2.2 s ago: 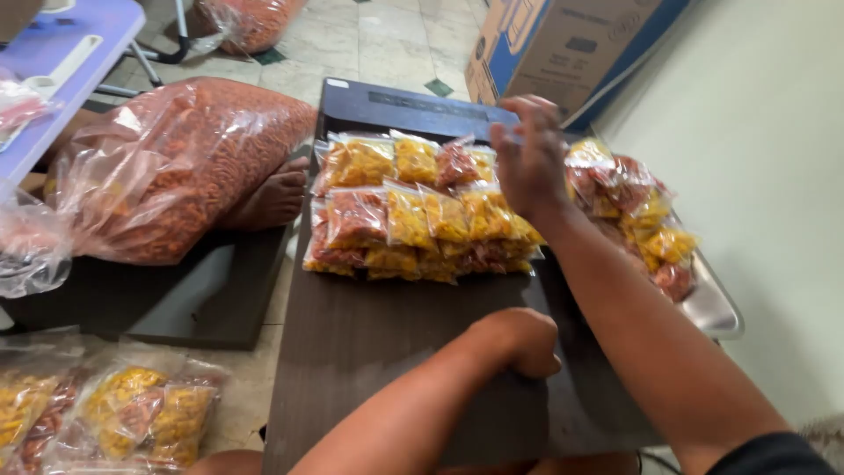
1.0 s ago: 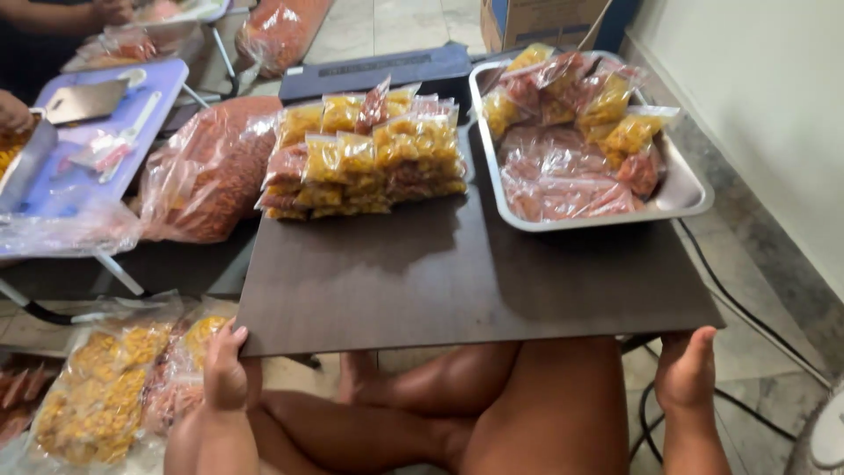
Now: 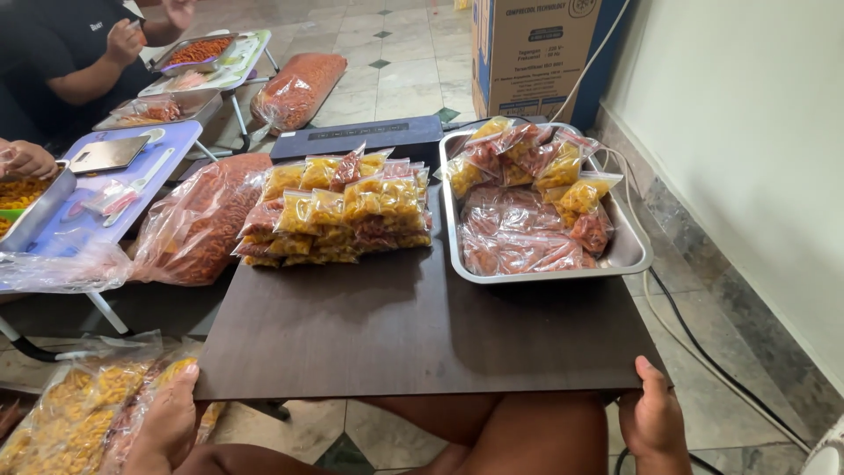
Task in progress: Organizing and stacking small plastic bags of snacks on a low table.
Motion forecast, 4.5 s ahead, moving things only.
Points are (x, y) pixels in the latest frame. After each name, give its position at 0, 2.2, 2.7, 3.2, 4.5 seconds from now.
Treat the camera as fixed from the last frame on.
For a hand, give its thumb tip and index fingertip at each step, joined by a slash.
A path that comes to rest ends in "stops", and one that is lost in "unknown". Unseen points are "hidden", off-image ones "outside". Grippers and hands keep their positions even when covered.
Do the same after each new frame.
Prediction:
dark wooden low table: (429, 280) hidden hidden (368, 278) (368, 278)

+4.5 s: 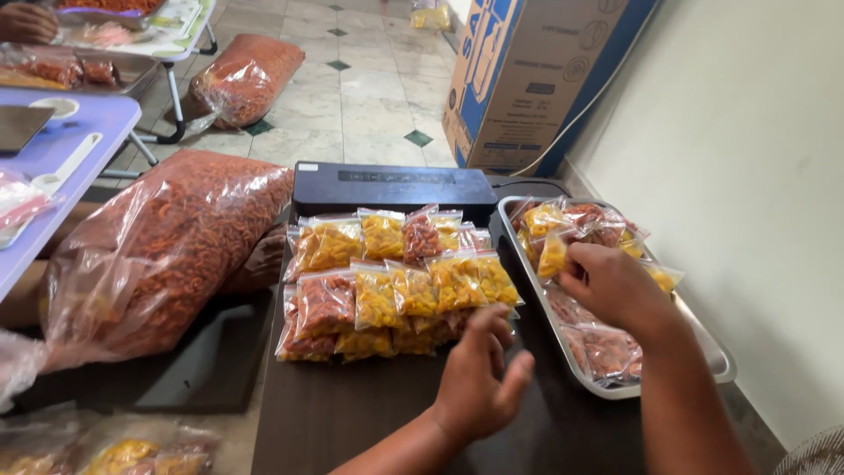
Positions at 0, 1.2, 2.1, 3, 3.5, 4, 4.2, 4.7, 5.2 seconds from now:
small bag of yellow snacks: (554, 255) (497, 356) (475, 359) (493, 328) (483, 354) (495, 340) (503, 335) (485, 340) (483, 337)
left hand: (527, 360)/(507, 309) (497, 343)/(493, 330) (458, 327)/(460, 337) (499, 362)/(490, 342) (458, 346)/(440, 356) (492, 351)/(470, 330) (495, 344)/(480, 333) (478, 355)/(469, 351) (488, 347)/(472, 352)
right hand: (565, 278)/(579, 279) (517, 321)/(514, 341) (499, 329)/(495, 339) (527, 298)/(523, 296) (523, 332)/(527, 276) (486, 355)/(490, 342) (504, 347)/(506, 335) (501, 334)/(500, 299) (501, 346)/(491, 314)

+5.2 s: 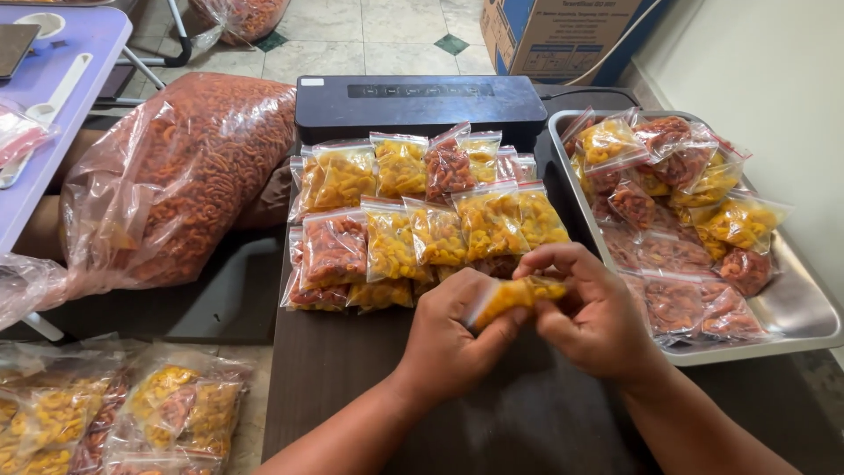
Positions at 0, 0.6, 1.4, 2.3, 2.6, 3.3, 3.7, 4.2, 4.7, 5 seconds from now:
small bag of yellow snacks: (514, 297) (505, 293) (546, 286) (316, 195) (331, 225) (347, 219) (346, 237) stops
small bag of yellow snacks: (745, 222) (745, 222) (745, 222) (745, 222) (745, 222) (745, 222) (745, 222) (730, 220) (716, 218) (741, 209)
left hand: (519, 309)/(500, 314) (509, 312)/(485, 277) (528, 320)/(514, 293) (311, 228)/(233, 162) (344, 236)/(267, 163) (364, 232)/(357, 229) (406, 248)/(399, 241) (564, 398)/(528, 393) (553, 383)/(514, 383) (549, 376)/(518, 375)
right hand: (536, 305)/(526, 267) (533, 297)/(526, 271) (553, 276)/(572, 273) (513, 305)/(515, 308) (511, 309)/(512, 317) (501, 310)/(504, 317) (508, 309)/(511, 316) (694, 207)/(696, 187) (704, 237)/(724, 183) (738, 234)/(752, 227)

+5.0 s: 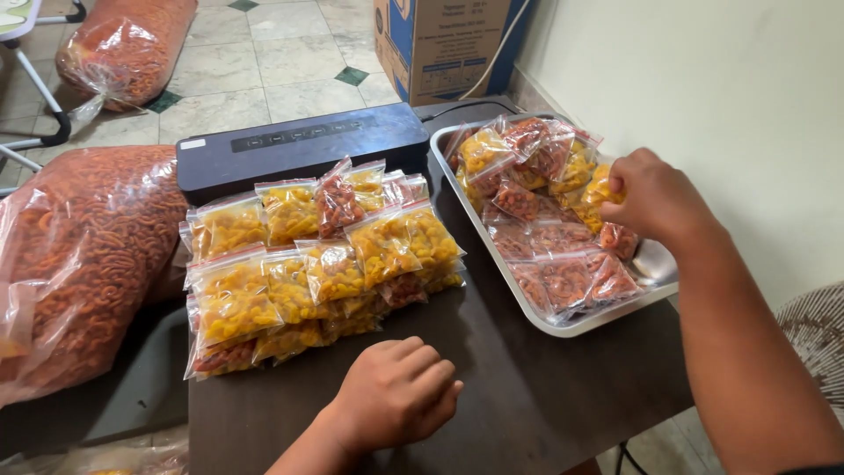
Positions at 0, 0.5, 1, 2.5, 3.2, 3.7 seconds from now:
small bag of yellow snacks: (604, 189) (404, 314) (416, 332) (436, 331) (436, 322) (259, 234)
left hand: (461, 380)/(434, 387) (411, 339)/(409, 322) (413, 353)/(422, 324) (426, 354)/(418, 339) (418, 347)/(399, 286) (261, 248)/(255, 230)
right hand: (609, 210)/(618, 201) (432, 373)/(428, 297) (436, 307)/(439, 319) (445, 344)/(427, 287) (440, 329)/(429, 295) (425, 333)/(421, 326)

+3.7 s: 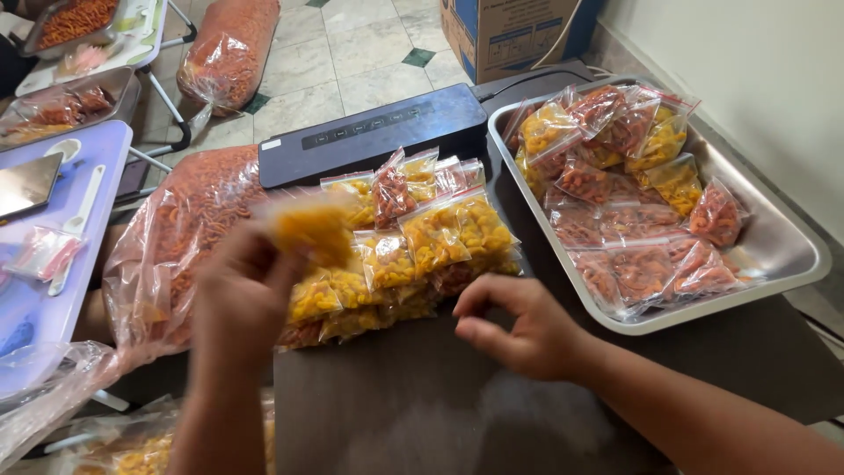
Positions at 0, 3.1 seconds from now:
small bag of yellow snacks: (311, 230) (340, 275)
right hand: (462, 326)/(460, 318) (453, 406)/(439, 382)

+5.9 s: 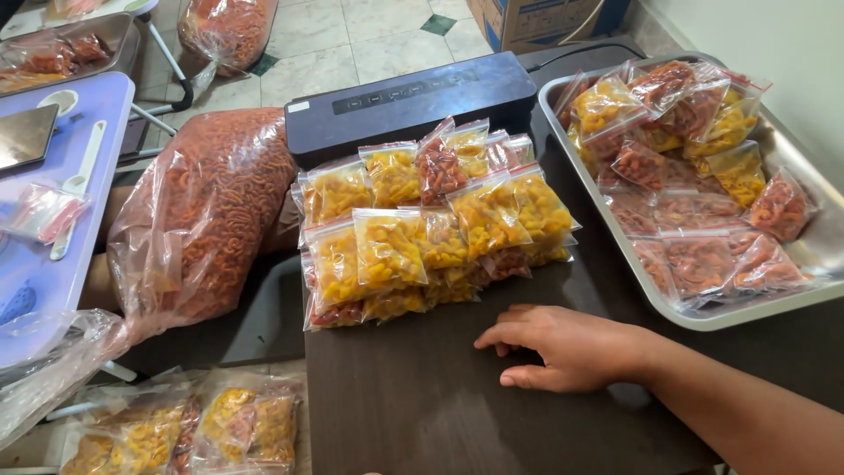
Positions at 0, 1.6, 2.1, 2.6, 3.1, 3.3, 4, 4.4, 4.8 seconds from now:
small bag of red snacks: (640, 165) (640, 165) (640, 165) (639, 158) (628, 205) (553, 213) (537, 305) (543, 265) (526, 265)
right hand: (503, 380)/(477, 349) (498, 381)/(474, 351) (569, 291)/(558, 287) (658, 175)/(652, 127) (646, 235)/(641, 203) (552, 259)/(558, 194) (566, 302)/(524, 267) (569, 280)/(566, 261) (549, 295)/(527, 251)

